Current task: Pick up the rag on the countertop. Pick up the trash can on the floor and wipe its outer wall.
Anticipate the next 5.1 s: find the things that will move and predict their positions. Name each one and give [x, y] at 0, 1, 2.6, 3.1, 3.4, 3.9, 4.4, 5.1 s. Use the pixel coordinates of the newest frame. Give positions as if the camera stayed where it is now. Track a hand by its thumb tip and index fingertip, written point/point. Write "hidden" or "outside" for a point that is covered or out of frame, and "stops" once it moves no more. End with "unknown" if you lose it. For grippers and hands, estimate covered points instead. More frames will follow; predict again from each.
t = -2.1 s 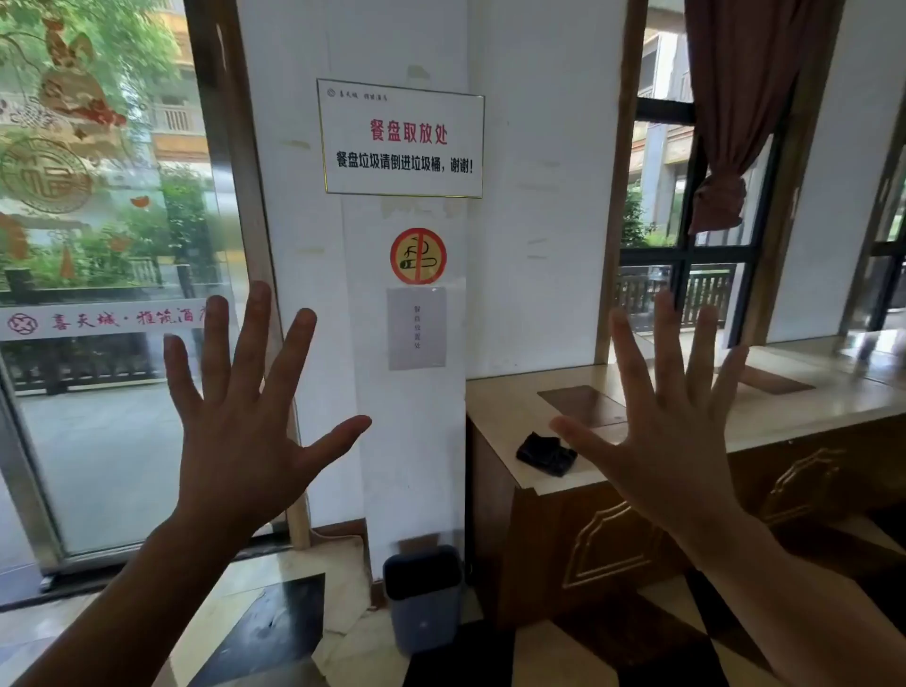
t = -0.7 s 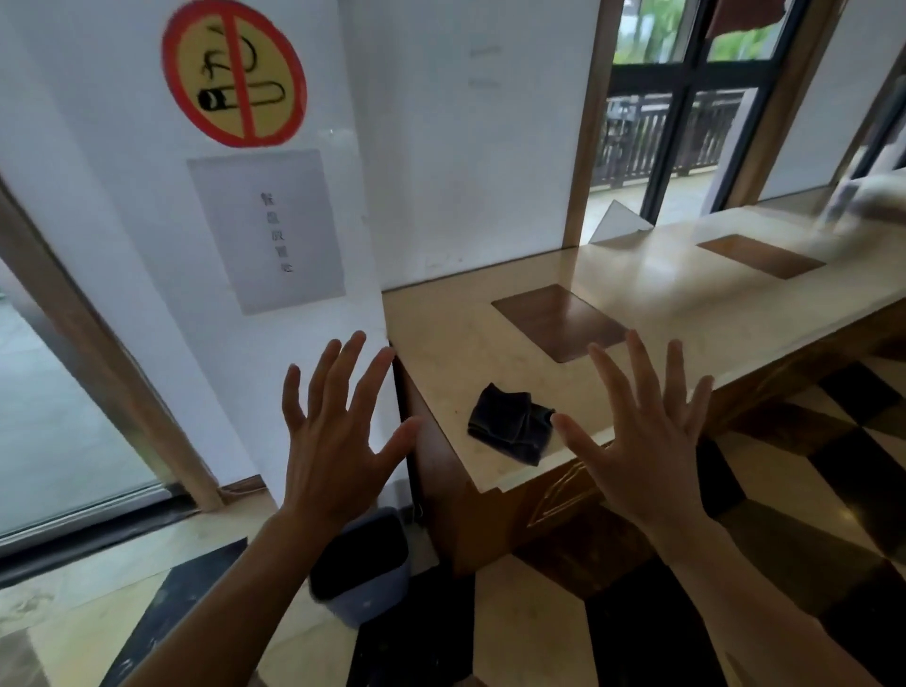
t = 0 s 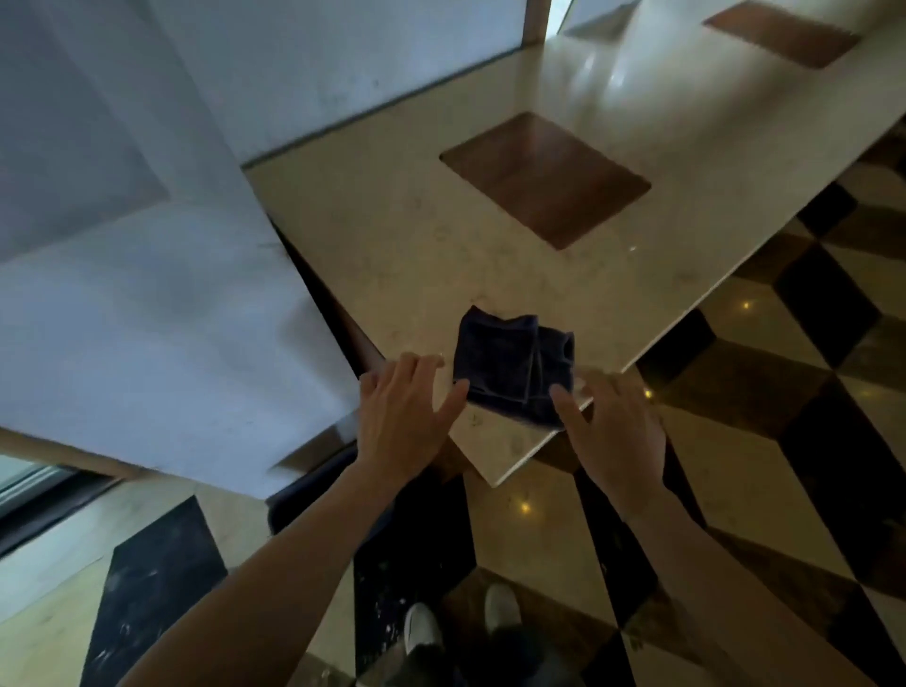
dark blue rag: [514, 365] [508, 365] hidden hidden hidden [394, 559] [347, 542] [399, 527]
gray plastic trash can: [319, 499] [319, 499] [319, 499] [339, 504] [337, 506] [339, 529] [352, 544] [346, 539]
left hand: [461, 378]/[438, 365] [485, 328]/[478, 322] [359, 545]/[354, 530] [351, 534]/[340, 532] [334, 517]/[324, 520] [329, 527]/[325, 540] [327, 539]/[326, 554] [319, 539]/[317, 552]
right hand: [556, 383]/[574, 368] [509, 343]/[530, 328] unknown

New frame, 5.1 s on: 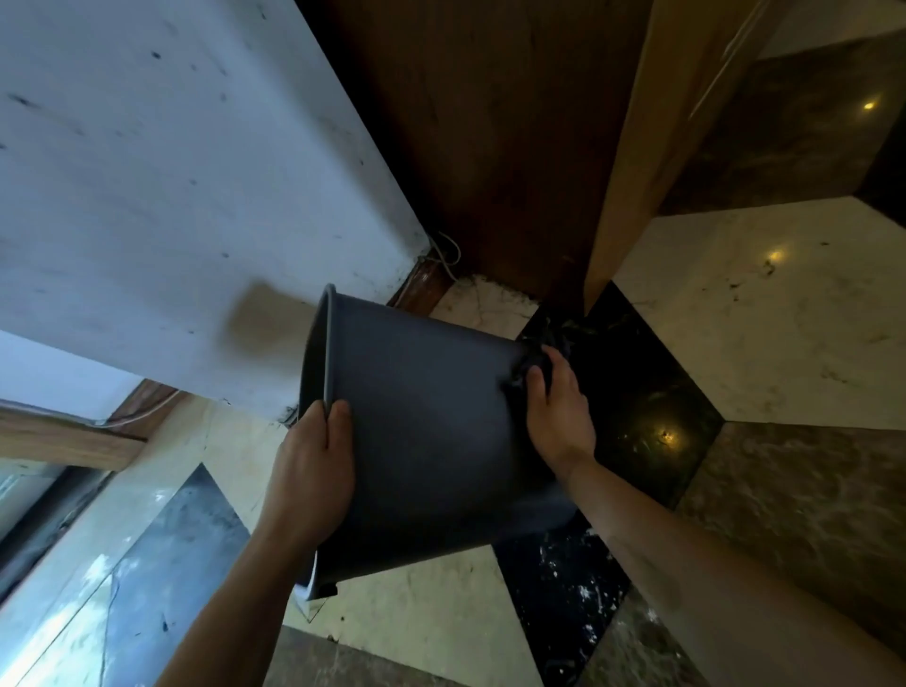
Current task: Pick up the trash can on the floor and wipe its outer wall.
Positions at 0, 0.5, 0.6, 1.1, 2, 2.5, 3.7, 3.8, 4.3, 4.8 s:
dark blue rag: [529, 377] [559, 440] [558, 450] [574, 460] [587, 380] [386, 357] [410, 352] [453, 360] [571, 377] [579, 422]
gray plastic trash can: [432, 432] [427, 485] [424, 496] [425, 496] [432, 424] [465, 399] [470, 413] [442, 417] [425, 450] [395, 449]
left hand: [339, 395]/[351, 433] [321, 461]/[336, 407] [293, 388]/[335, 385] [320, 354]/[336, 400] [312, 351]/[338, 378] [358, 376]/[390, 407] [337, 382]/[366, 414] [321, 395]/[352, 432] [283, 405]/[307, 444] [265, 339]/[275, 352]
right hand: [538, 366]/[546, 346] [575, 414]/[575, 399] [576, 426]/[577, 406] [605, 417]/[591, 407] [627, 348]/[604, 334] [395, 381]/[369, 327] [398, 399]/[384, 351] [446, 385]/[437, 346] [571, 361]/[570, 348] [575, 390]/[565, 386]

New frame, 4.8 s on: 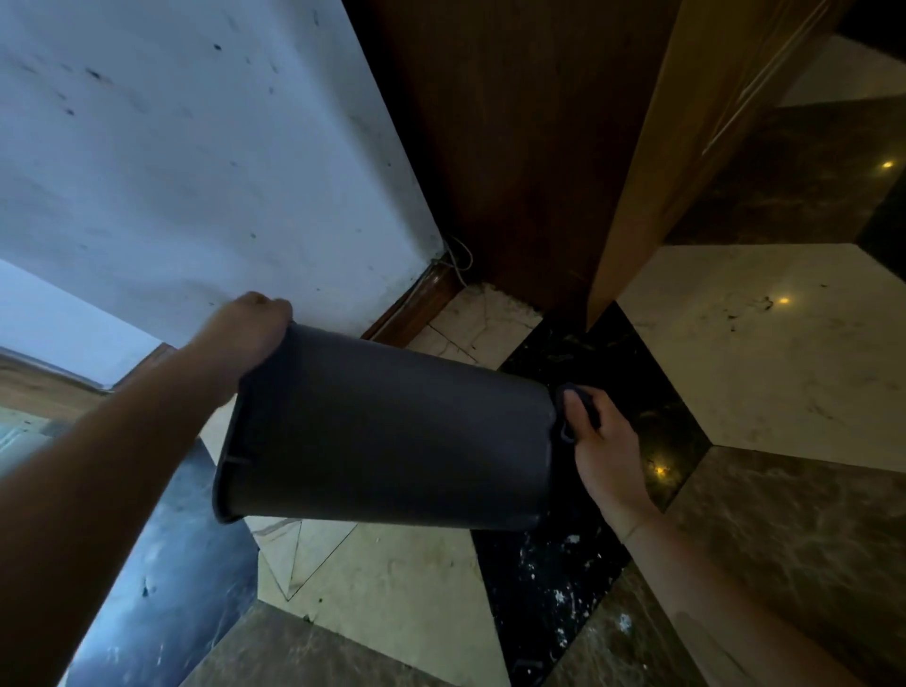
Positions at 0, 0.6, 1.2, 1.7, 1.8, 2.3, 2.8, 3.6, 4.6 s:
dark blue rag: [569, 425] [565, 470] [596, 469] [555, 410] [519, 395] [443, 344] [582, 377] [544, 354] [536, 412]
gray plastic trash can: [392, 429] [387, 404] [438, 395] [460, 381] [446, 366] [486, 396] [476, 394] [480, 407] [445, 406]
left hand: [283, 313]/[290, 327] [293, 286]/[288, 330] [345, 336]/[363, 361] [408, 350]/[412, 391] [438, 353]/[429, 397] [387, 384]/[401, 427] [397, 379]/[400, 428] [415, 425]/[407, 468] [401, 414]/[396, 458]
right hand: [568, 394]/[560, 390] [576, 400]/[554, 410] [602, 411]/[586, 420] [565, 381]/[544, 367] [527, 405]/[508, 386] [434, 368]/[429, 353] [583, 357]/[584, 356] [543, 331]/[547, 330] [538, 375]/[539, 375]

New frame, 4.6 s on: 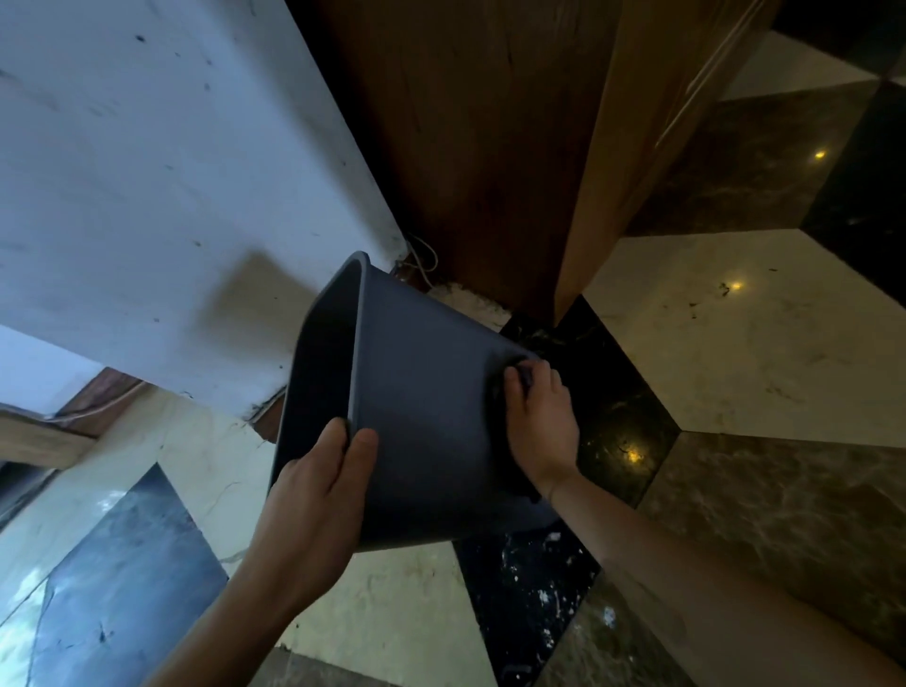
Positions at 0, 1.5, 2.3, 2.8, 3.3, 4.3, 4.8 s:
dark blue rag: [510, 411] [558, 414] [411, 345] [534, 433] [429, 329] [445, 342] [507, 330]
gray plastic trash can: [413, 414] [393, 395] [453, 383] [395, 373] [411, 371] [318, 418] [322, 407]
left hand: [367, 426]/[364, 473] [289, 289]/[319, 344] [351, 359]/[369, 404] [414, 361]/[399, 427] [400, 361]/[397, 420] [395, 278]/[405, 318] [203, 350]/[214, 377]
right hand: [509, 373]/[511, 373] [578, 359]/[566, 368] [403, 350]/[403, 352] [538, 395]/[535, 398] [412, 323]/[412, 324] [364, 280]/[393, 330] [426, 279]/[438, 295]

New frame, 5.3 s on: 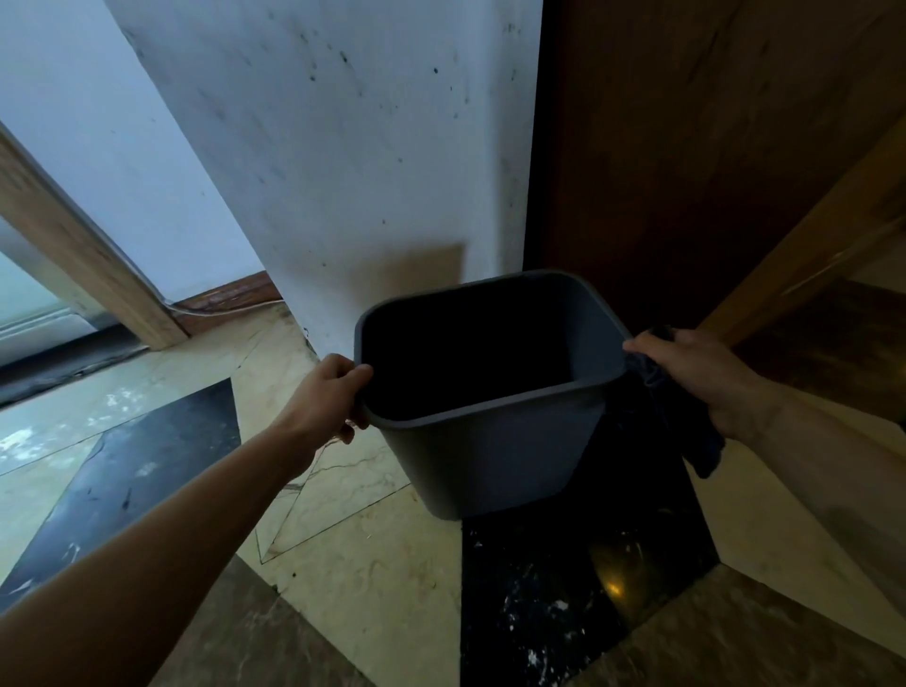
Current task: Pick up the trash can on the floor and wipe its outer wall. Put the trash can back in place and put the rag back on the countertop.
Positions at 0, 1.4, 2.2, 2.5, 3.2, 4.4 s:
dark blue rag: [677, 404] outside hidden hidden hidden hidden
gray plastic trash can: [490, 392] [463, 363] stops
left hand: [364, 369]/[366, 381] outside unknown
right hand: [616, 345]/[622, 362] outside unknown

